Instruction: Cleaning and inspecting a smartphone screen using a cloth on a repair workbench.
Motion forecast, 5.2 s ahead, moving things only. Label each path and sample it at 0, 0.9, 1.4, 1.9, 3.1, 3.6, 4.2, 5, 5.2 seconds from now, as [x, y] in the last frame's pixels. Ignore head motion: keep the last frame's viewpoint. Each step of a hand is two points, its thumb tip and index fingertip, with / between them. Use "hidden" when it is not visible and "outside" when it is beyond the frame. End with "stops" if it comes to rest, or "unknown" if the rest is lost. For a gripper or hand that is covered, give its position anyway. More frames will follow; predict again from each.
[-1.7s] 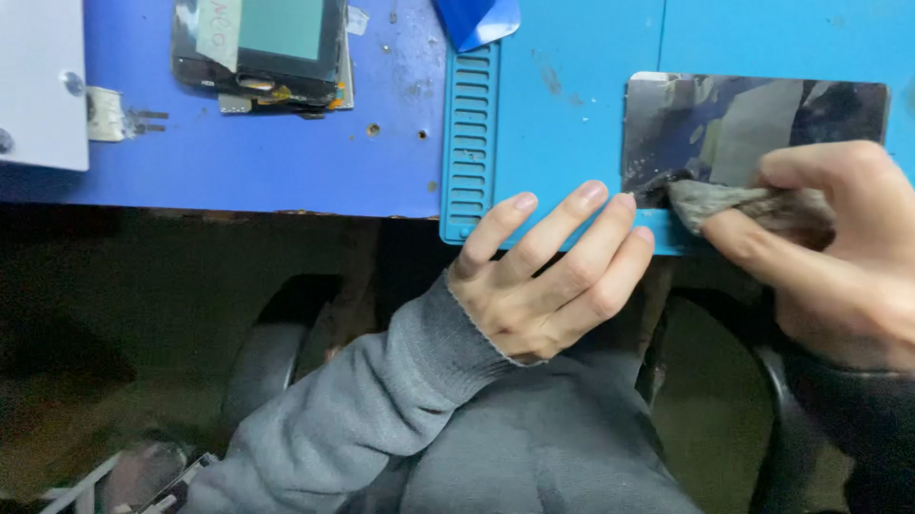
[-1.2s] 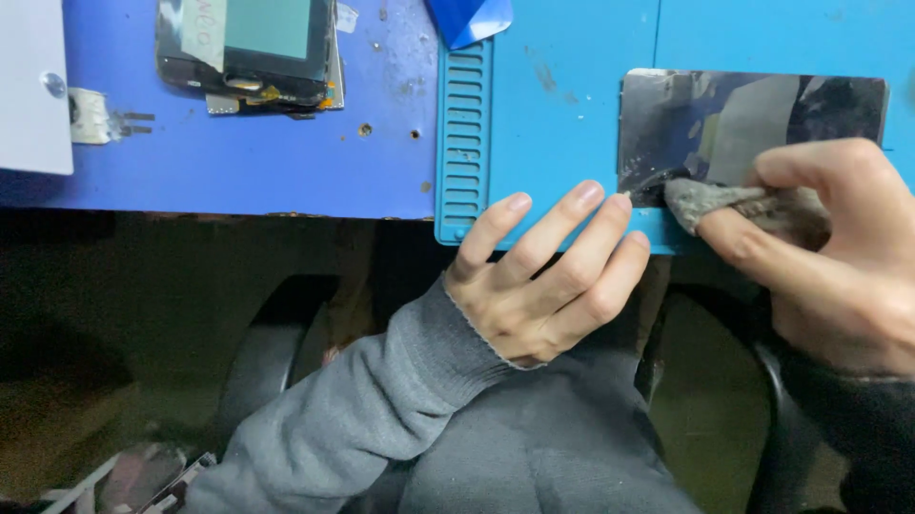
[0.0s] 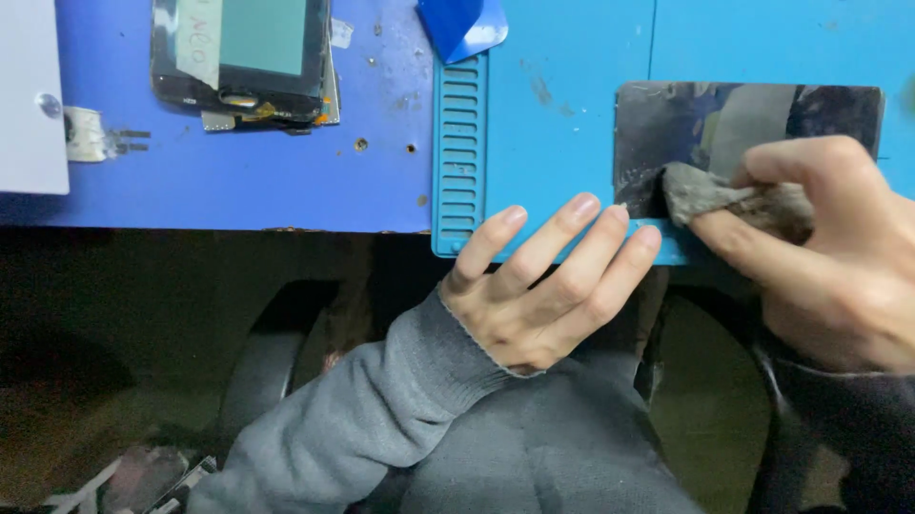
crumpled grey cloth: [735, 201] [757, 186] [767, 209] [761, 192] [756, 182] [765, 183] [702, 199] [750, 211] [725, 212]
left hand: [640, 253]/[651, 233] [634, 240]/[649, 240] [631, 242]/[648, 243] [631, 242]/[648, 243] [630, 259]/[642, 250] [630, 270]/[645, 253] [620, 285]/[638, 261] [589, 302]/[602, 281] [594, 296]/[597, 281]
right hand: [799, 240]/[698, 215] [808, 249]/[724, 199] [804, 251]/[728, 203] [795, 243]/[731, 208] [790, 235]/[734, 189] [785, 230]/[733, 197] [753, 250]/[674, 207] [715, 238]/[769, 244] [763, 254]/[662, 244]

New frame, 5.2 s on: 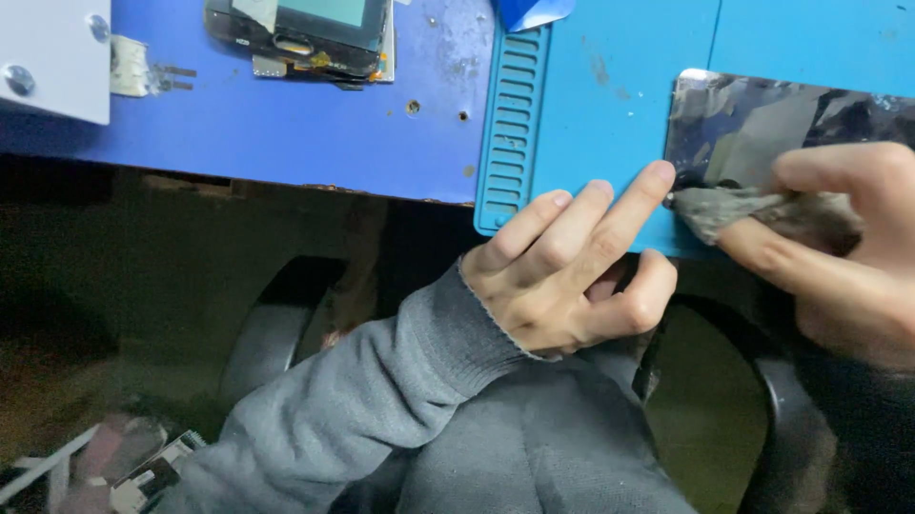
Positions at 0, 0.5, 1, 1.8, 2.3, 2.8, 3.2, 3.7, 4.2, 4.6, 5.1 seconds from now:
crumpled grey cloth: [762, 214] [756, 224] [773, 231] [756, 204] [749, 215] [771, 221] [739, 209] [759, 225] [773, 227] [748, 220] [764, 225]
left hand: [644, 276]/[642, 265] [649, 278]/[657, 260] [632, 264]/[658, 262] [651, 260]/[657, 256] [642, 264]/[657, 259] [621, 261]/[662, 256] [617, 259]/[648, 256] [623, 264]/[660, 257] [632, 267]/[664, 264] [613, 262]/[656, 258] [624, 257]/[658, 259]
right hand: [796, 259]/[692, 242] [763, 239]/[739, 258] [740, 242]/[767, 255] [743, 219]/[718, 219] [728, 236]/[725, 220] [722, 240]/[812, 268] [741, 229]/[708, 226] [713, 237]/[790, 273] [718, 236]/[808, 281] [699, 222]/[775, 254] [741, 242]/[721, 256]

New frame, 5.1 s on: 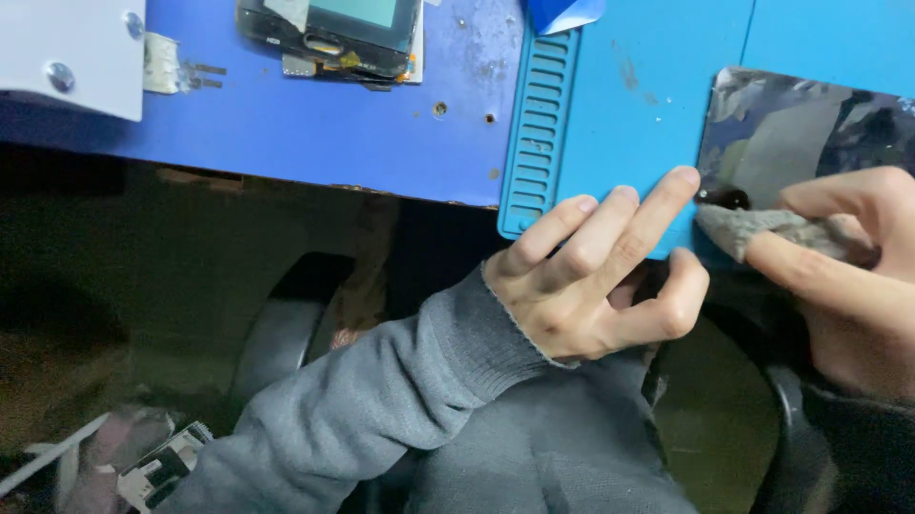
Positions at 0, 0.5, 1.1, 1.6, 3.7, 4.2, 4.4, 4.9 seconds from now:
crumpled grey cloth: [782, 233] [810, 241] [844, 244] [822, 242] outside outside outside [792, 279]
black smartphone screen: [825, 150] [828, 163] [833, 155] [836, 143] [802, 153] [846, 138] [831, 140] [821, 149]
left hand: [642, 265]/[675, 266] [688, 262]/[679, 281] [694, 255]/[684, 256] [708, 254]/[691, 259] [714, 244]/[736, 210] [719, 210]/[731, 217] [689, 263]/[707, 223] [722, 181]/[736, 164]
right hand: [758, 250]/[736, 263] [761, 254]/[823, 301] [814, 306]/[803, 253] [781, 248]/[817, 272] outside outside outside/[908, 226] [744, 279]/[815, 335]

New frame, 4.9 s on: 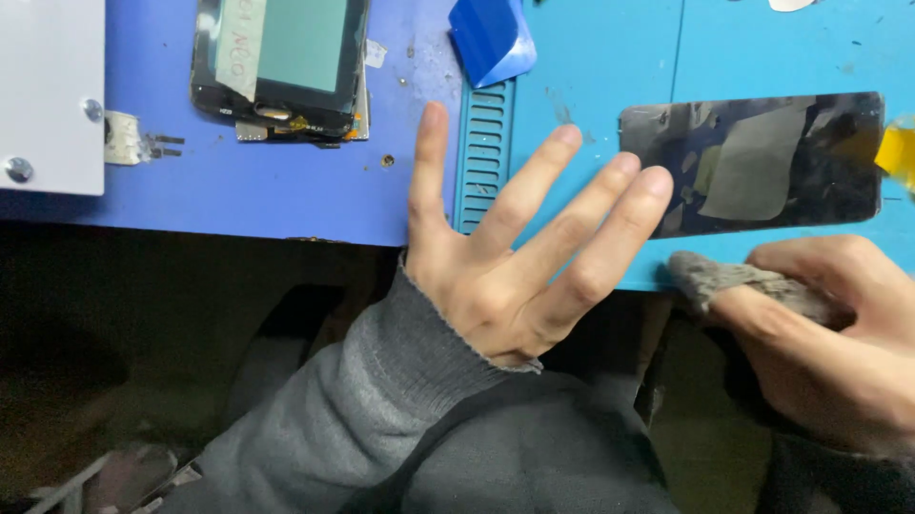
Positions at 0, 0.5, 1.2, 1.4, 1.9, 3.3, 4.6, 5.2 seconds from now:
crumpled grey cloth: [752, 286] [730, 247] [722, 240] [715, 235] [727, 253] [741, 241] [718, 207] [727, 220]
black smartphone screen: [752, 164] [712, 166] [702, 169] [696, 169] [704, 174] [708, 167] [717, 169] [721, 169]
left hand: [659, 200]/[654, 190] [606, 199]/[613, 192] [602, 208]/[606, 198] [603, 207]/[599, 198] [613, 209]/[610, 199] [611, 203]/[612, 180] stops
right hand: [707, 287]/[778, 340] [685, 251]/[783, 287] [683, 240]/[763, 291] [700, 242]/[671, 251] [679, 264]/[770, 295] [709, 239]/[733, 232] [688, 220]/[682, 227] [711, 238]/[690, 243]

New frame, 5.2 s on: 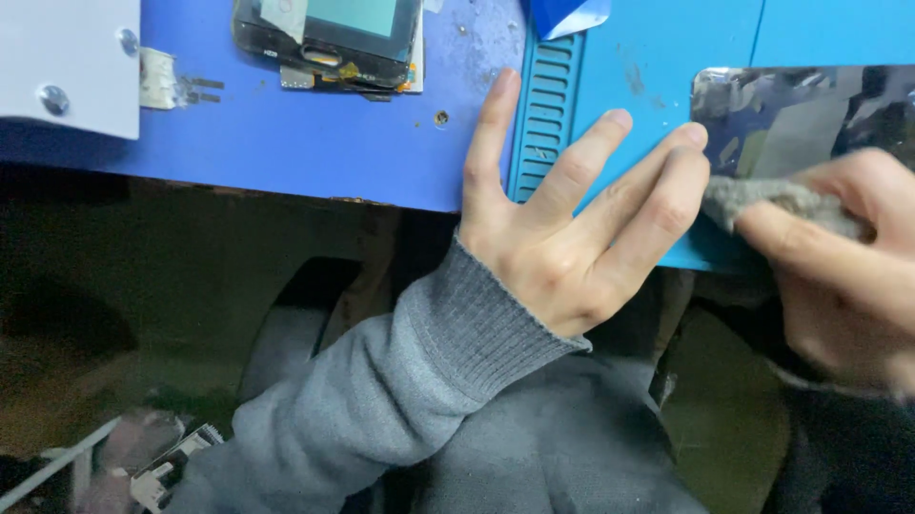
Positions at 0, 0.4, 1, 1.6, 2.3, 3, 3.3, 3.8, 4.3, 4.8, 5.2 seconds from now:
crumpled grey cloth: [783, 203] [775, 206] [771, 188] [780, 217] [785, 212] [790, 205] [777, 174] [771, 179] [784, 190] [794, 201] [779, 185]
black smartphone screen: [821, 137] [828, 127] [815, 131] [816, 136] [828, 132] [831, 124] [830, 122] [844, 123] [847, 120] [843, 125] [857, 127]
right hand: [763, 222]/[740, 226] [753, 220]/[752, 224] [751, 199]/[712, 202] [757, 237]/[741, 239] [764, 220]/[739, 235] [761, 218]/[740, 225] [758, 188]/[735, 199] [758, 191]/[719, 188] [773, 208]/[751, 214] [761, 216]/[747, 221] [776, 193]/[737, 204]

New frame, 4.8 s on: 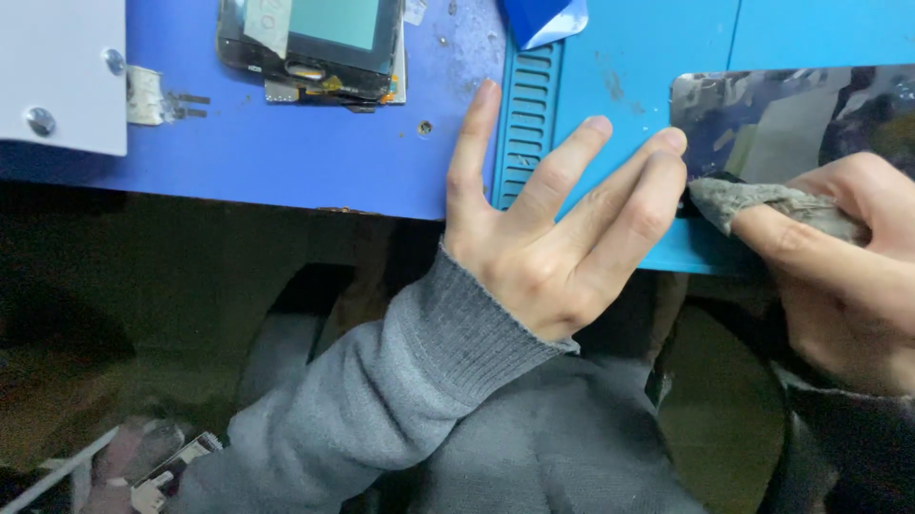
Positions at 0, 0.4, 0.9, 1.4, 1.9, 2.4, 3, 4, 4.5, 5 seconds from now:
crumpled grey cloth: [775, 207] [761, 192] [769, 203] [765, 200] [778, 195] [771, 195] [775, 186] [758, 181] [777, 198] [804, 196]
black smartphone screen: [806, 140] [820, 142] [824, 139] [823, 136] [824, 131] [820, 128] [819, 133] [832, 124] [834, 128] [843, 126]
left hand: [658, 181]/[670, 152] [653, 187]/[673, 151] [659, 176]/[675, 152] [669, 150]/[666, 152] [685, 145]/[675, 152] [676, 152]/[676, 150] [672, 159]/[673, 151] [672, 163]/[674, 150] [677, 151]/[675, 154] [692, 178]/[686, 198]
right hand: [744, 222]/[731, 227] [758, 200]/[721, 210] [736, 208]/[759, 221] [755, 217]/[730, 223] [752, 203]/[758, 205] [743, 199]/[757, 208] [777, 199]/[740, 208] [766, 193]/[718, 199] [774, 223]/[750, 216] [784, 210]/[790, 209]

